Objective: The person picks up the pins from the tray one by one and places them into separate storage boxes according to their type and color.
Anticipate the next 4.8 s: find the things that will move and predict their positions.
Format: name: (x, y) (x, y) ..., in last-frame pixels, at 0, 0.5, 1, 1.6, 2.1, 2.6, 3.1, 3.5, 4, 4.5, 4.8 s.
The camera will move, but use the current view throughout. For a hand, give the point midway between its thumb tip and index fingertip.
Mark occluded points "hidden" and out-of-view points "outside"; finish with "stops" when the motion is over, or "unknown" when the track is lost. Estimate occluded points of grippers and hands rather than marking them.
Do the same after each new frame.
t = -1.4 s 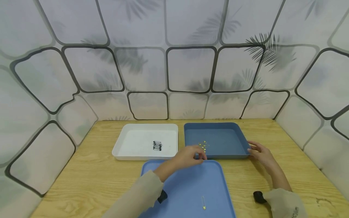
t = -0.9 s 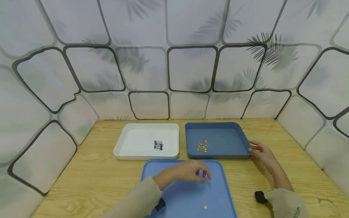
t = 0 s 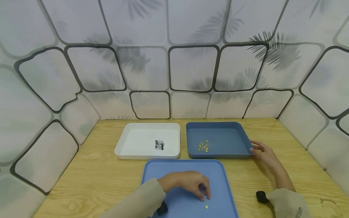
gold safety pin: (206, 203) (206, 203) (208, 203) (208, 201) (208, 198) (209, 185) (209, 174) (208, 169) (208, 164) (207, 155) (207, 151)
left hand: (206, 199) (206, 200) (206, 201) (207, 201) (206, 196) (208, 185) (208, 173) (207, 169) (208, 164) (207, 155) (207, 150)

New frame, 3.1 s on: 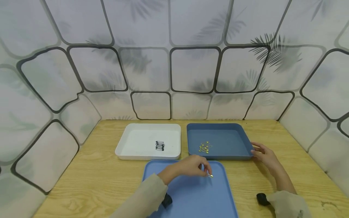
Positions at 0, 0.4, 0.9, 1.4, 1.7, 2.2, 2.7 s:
gold safety pin: (209, 175) (209, 170) (209, 165) (208, 156) (208, 152) (208, 147) (210, 144)
left hand: (209, 175) (208, 170) (208, 166) (208, 156) (208, 152) (208, 146) (209, 142)

